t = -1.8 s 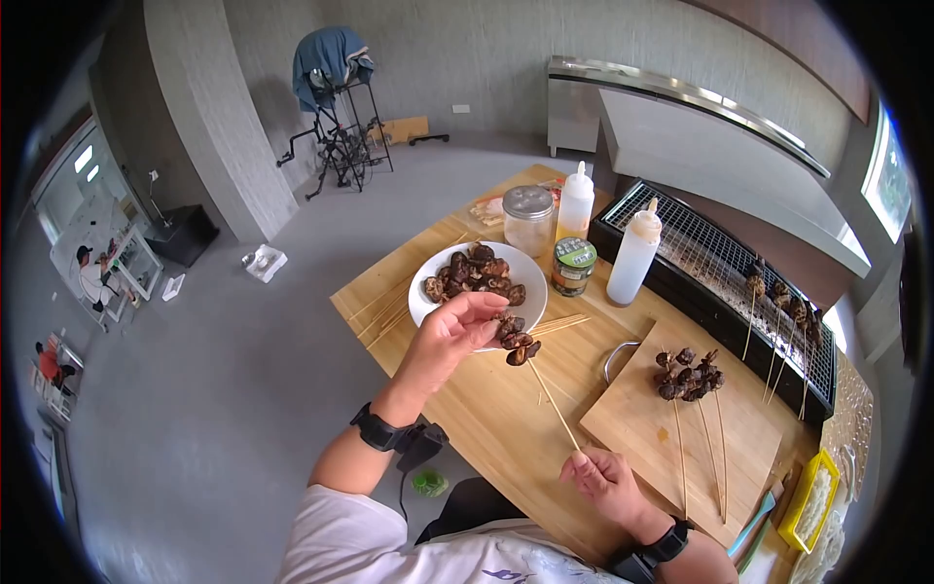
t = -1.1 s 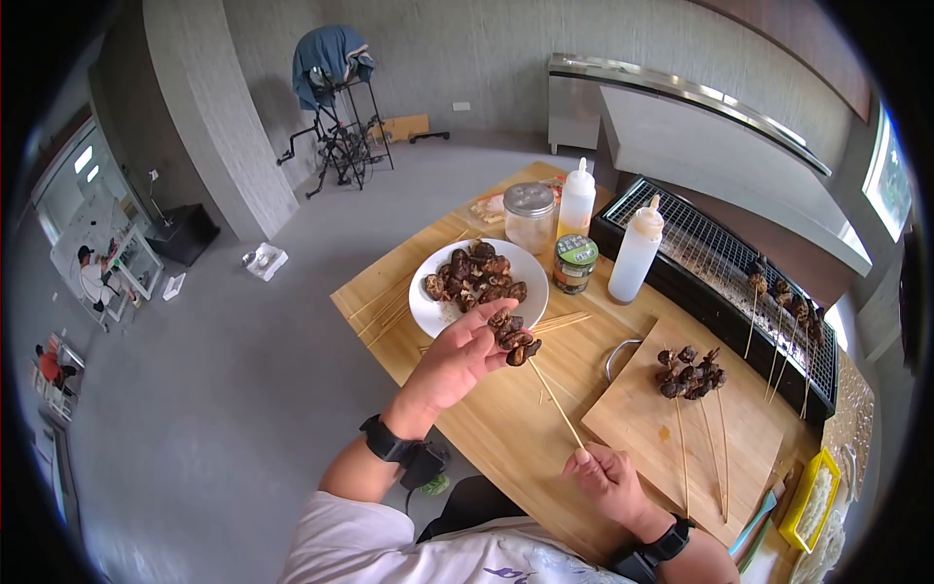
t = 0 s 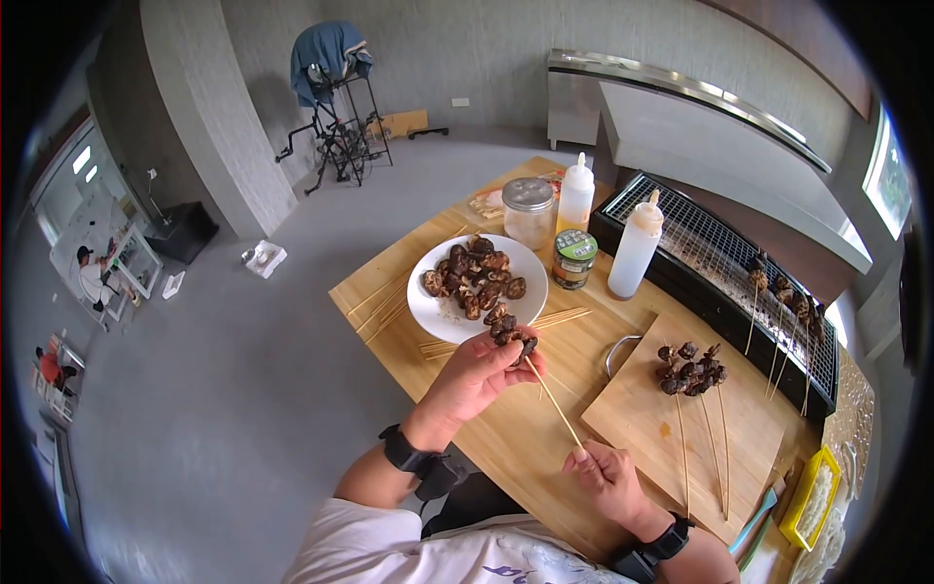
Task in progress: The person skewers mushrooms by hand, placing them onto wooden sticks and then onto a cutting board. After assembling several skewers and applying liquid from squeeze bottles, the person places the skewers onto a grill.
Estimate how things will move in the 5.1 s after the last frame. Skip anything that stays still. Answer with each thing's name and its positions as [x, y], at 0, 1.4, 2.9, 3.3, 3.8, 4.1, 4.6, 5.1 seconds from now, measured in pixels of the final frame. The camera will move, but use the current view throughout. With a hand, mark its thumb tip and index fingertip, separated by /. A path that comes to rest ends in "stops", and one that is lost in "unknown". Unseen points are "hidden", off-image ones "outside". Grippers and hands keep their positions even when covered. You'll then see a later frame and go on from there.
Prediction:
mushroom skewer: [528, 361] [535, 363] [554, 364] [546, 365] [546, 366] [558, 358] [639, 307] [692, 402]
left hand: [513, 344]/[534, 331] [517, 346]/[532, 337] [526, 329]/[554, 325] [489, 299]/[530, 291] [509, 305]/[540, 301] [495, 316]/[523, 303] [548, 410]/[550, 408] [557, 426]/[558, 424]
right hand: [575, 453]/[571, 471] [579, 450]/[571, 470] [585, 443]/[577, 465] [582, 444]/[574, 466] [582, 447]/[575, 467] [588, 443]/[576, 462] [680, 428]/[667, 443] [708, 482]/[707, 495]

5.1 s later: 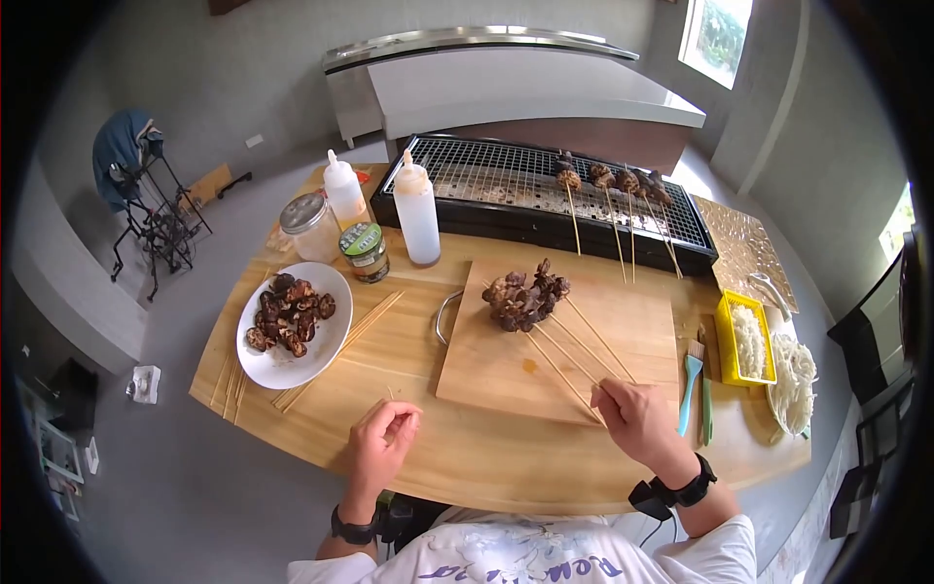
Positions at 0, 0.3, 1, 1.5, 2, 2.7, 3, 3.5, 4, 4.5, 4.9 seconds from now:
mushroom skewer: [527, 333] [515, 337] [497, 346] [501, 354] [507, 348] [511, 341] [510, 342] [533, 307] [486, 145] [448, 168] [446, 180]
bunch of mushroom skewers: [544, 311] [544, 311] [544, 311] [544, 311] [546, 322] [546, 326] [546, 325] [579, 280] [514, 148] [482, 169] [484, 170]
left hand: [415, 416]/[415, 413] [420, 420]/[420, 415] [437, 429]/[437, 418] [513, 394]/[517, 382] [517, 391]/[522, 377] [530, 385]/[529, 372] [527, 379]/[523, 369] [514, 378]/[511, 375] [507, 377]/[509, 373] stops
right hand: [600, 394]/[609, 404] [579, 394]/[593, 404] [604, 367]/[618, 330] [568, 400]/[593, 338] [583, 404]/[583, 357] [573, 393]/[543, 400] [571, 394]/[549, 409] [598, 382]/[578, 405] [493, 179]/[478, 184] [461, 199]/[442, 205] [476, 209]/[461, 221]

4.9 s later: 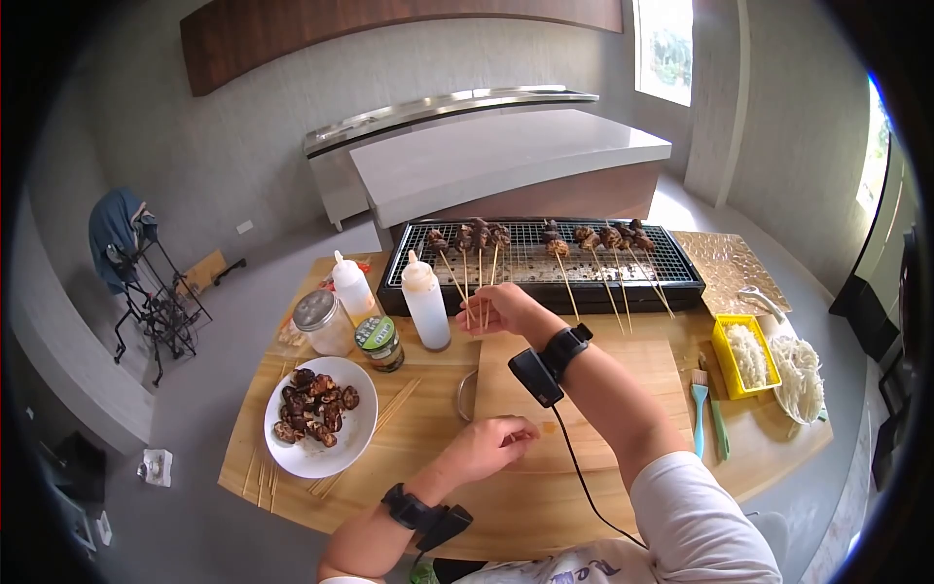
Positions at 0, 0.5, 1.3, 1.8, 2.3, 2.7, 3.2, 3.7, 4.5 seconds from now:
bunch of mushroom skewers: [479, 253] [491, 255] stops
left hand: [529, 442]/[534, 433] [531, 444]/[534, 434] [530, 443]/[533, 434] [531, 444]/[533, 435] [530, 443]/[534, 432] [527, 440]/[529, 439] [415, 431]/[409, 424] [351, 496]/[340, 483] [407, 528]/[400, 526]
right hand: [478, 291]/[465, 304] [495, 288]/[480, 300] [511, 292]/[496, 303] [508, 291]/[497, 305] [530, 318]/[535, 312] [564, 404]/[545, 412] [494, 473]/[489, 489] [470, 482]/[463, 499] [464, 491]/[442, 491]

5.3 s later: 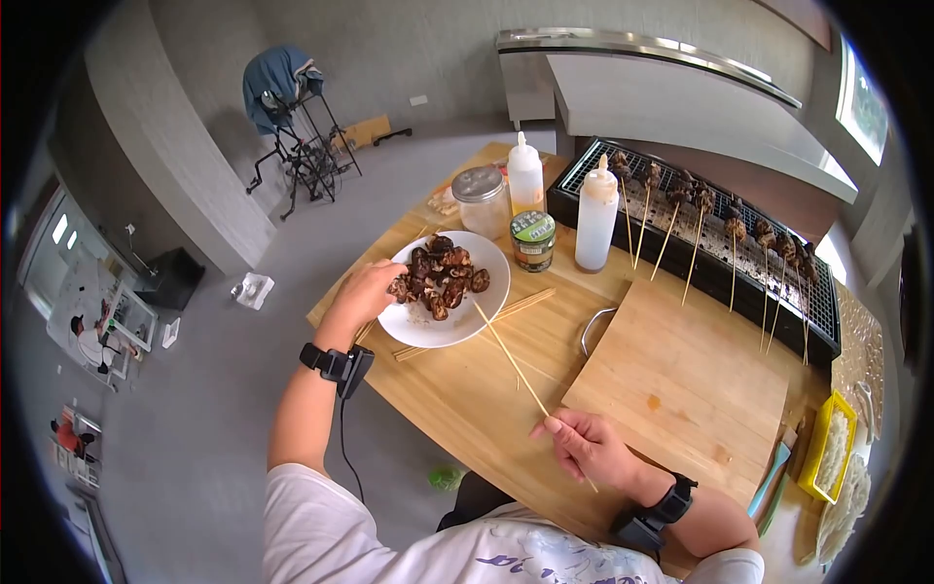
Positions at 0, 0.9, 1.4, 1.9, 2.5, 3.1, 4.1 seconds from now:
wooden skewer: [528, 385] [505, 392] [502, 390] [503, 390] [501, 389] [501, 394] [508, 388]
large brown mushroom: [400, 288] [446, 330] [443, 331] [439, 330] [442, 330] [459, 349] [479, 358]
left hand: [390, 297]/[401, 272] [451, 343]/[440, 316] [451, 343]/[443, 318] [443, 346]/[441, 315] [444, 346]/[440, 316] [458, 362]/[458, 335] [427, 323]/[442, 302]
right hand: [553, 421]/[535, 441] [543, 435]/[525, 449] stops

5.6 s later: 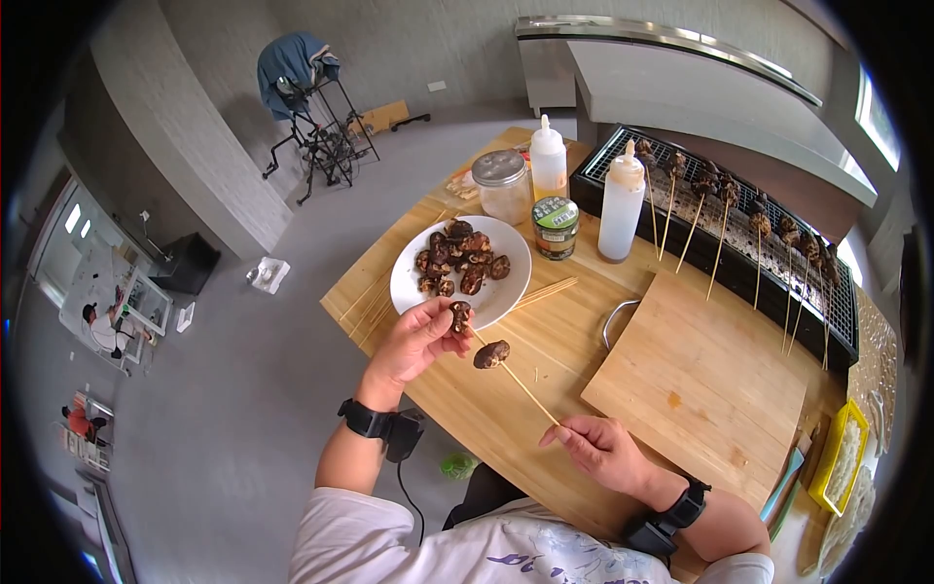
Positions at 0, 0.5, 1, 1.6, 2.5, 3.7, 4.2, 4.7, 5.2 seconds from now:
large brown mushroom: [492, 355] [490, 356] [489, 357] [491, 357] [498, 350] [489, 360] [479, 371] stops
small brown mushroom: [460, 317] [461, 310] [469, 320] [485, 334] [491, 330] [481, 340] [470, 351] stops
brown mushroom with pale underside: [426, 285] [426, 285] [426, 285] [426, 285] [428, 282] [430, 321] [439, 327] [446, 331] [447, 330]
left hand: [447, 312]/[465, 312] [448, 309]/[462, 307] [462, 325]/[471, 313] [479, 337]/[481, 327] [420, 294]/[423, 278] [430, 320]/[441, 312] [440, 326]/[452, 315] [451, 323]/[461, 318] [454, 323]/[464, 315]

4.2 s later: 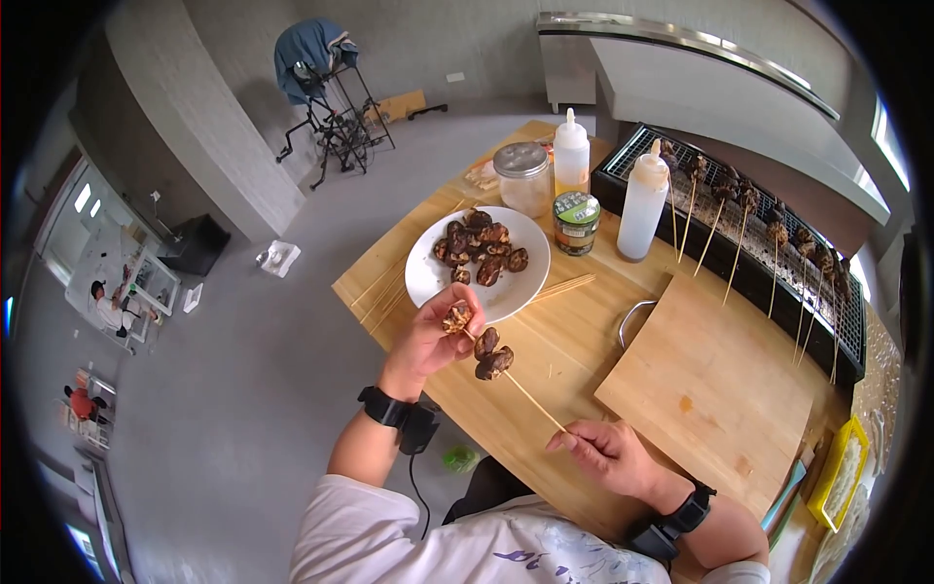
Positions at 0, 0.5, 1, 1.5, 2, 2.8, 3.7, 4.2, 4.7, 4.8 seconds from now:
brown mushroom with pale underside: [457, 317] [464, 321] [464, 321] [469, 320] [468, 325] [465, 311] [471, 317] [469, 319] [472, 322] [475, 327]
left hand: [458, 317]/[470, 306] [469, 314]/[478, 309] [472, 314]/[483, 306] [474, 318]/[484, 303] [469, 325]/[487, 309] [462, 322]/[471, 291] [467, 331]/[475, 301] [467, 333]/[471, 302] [468, 337]/[473, 308] [471, 342]/[479, 315]

